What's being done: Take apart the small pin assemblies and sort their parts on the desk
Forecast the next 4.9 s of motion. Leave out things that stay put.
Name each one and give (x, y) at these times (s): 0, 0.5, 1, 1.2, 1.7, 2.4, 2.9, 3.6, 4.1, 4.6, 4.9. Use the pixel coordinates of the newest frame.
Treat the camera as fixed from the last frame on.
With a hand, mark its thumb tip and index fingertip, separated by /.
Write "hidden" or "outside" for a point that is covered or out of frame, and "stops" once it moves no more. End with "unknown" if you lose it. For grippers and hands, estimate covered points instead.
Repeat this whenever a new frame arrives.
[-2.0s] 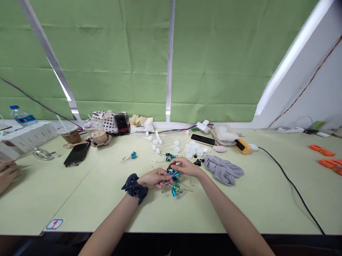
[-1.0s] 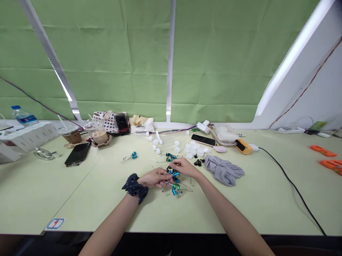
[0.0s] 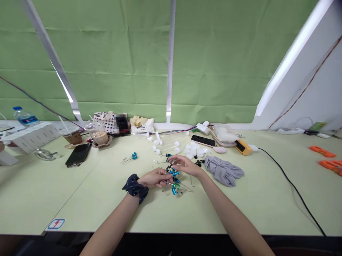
right hand: (173, 167)/(168, 162) (172, 164)/(169, 165) (172, 167)/(169, 165) (172, 164)/(170, 165) (172, 165)/(169, 164) (173, 166)/(171, 166) (173, 167)/(169, 164) (175, 159)/(172, 164) (172, 166)/(170, 167) stops

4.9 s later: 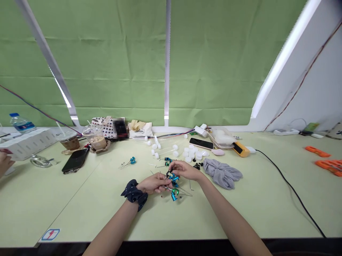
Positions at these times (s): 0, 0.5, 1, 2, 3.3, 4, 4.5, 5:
pin assembly with blue and black parts: (173, 177) (172, 177) (172, 178) (171, 176) (135, 158) stops
pin assembly with blue and black parts: (174, 193) (174, 193) (174, 193) (174, 193) (174, 193) (171, 172) (169, 163) (169, 164)
left hand: (172, 181)/(171, 188) (171, 180)/(171, 188) (170, 179)/(170, 187) (170, 179)/(170, 187) (133, 164)/(134, 159) (138, 166)/(139, 160) (162, 158)/(163, 156) (173, 162)/(174, 166)
right hand: (172, 172)/(169, 170) (172, 172)/(170, 171) (174, 176)/(176, 173) (171, 168)/(173, 173) (194, 159)/(193, 159) (160, 188)/(162, 179) (168, 167)/(169, 168) (172, 153)/(172, 157)

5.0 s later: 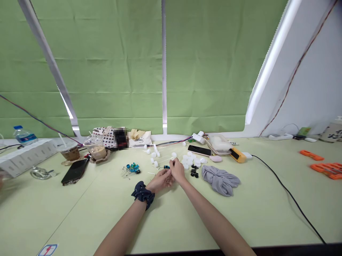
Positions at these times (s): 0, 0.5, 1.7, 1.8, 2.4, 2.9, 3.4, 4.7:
left hand: (172, 170)/(173, 174) (172, 173)/(169, 178) (169, 175)/(169, 181) (169, 175)/(171, 177) (168, 174)/(170, 178) (167, 174)/(170, 176) stops
right hand: (172, 161)/(172, 164) (172, 168)/(173, 168) (171, 175)/(167, 171) (171, 176)/(167, 171) (170, 175)/(168, 169) (171, 171)/(169, 170) stops

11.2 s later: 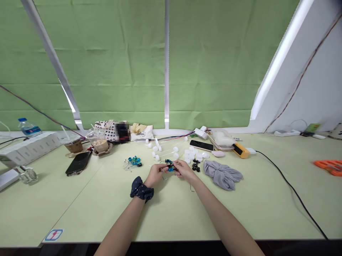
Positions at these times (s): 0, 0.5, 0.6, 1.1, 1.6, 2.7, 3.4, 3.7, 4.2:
pin assembly with blue and black parts: (170, 168) (169, 168) (169, 168) (170, 168) (168, 166) (132, 160) stops
left hand: (169, 167)/(171, 167) (168, 167)/(170, 167) (168, 167)/(170, 168) (168, 167)/(170, 167) (167, 166)/(169, 165) (133, 162)/(129, 159) (136, 162)/(130, 158) (146, 160)/(141, 153) (171, 170)/(170, 177)
right hand: (173, 161)/(173, 164) (172, 170)/(173, 168) (172, 171)/(174, 170) (175, 162)/(176, 164) (172, 163)/(172, 166) (200, 165)/(196, 163) (194, 159)/(193, 158) (177, 167)/(177, 164) (178, 169)/(178, 169)

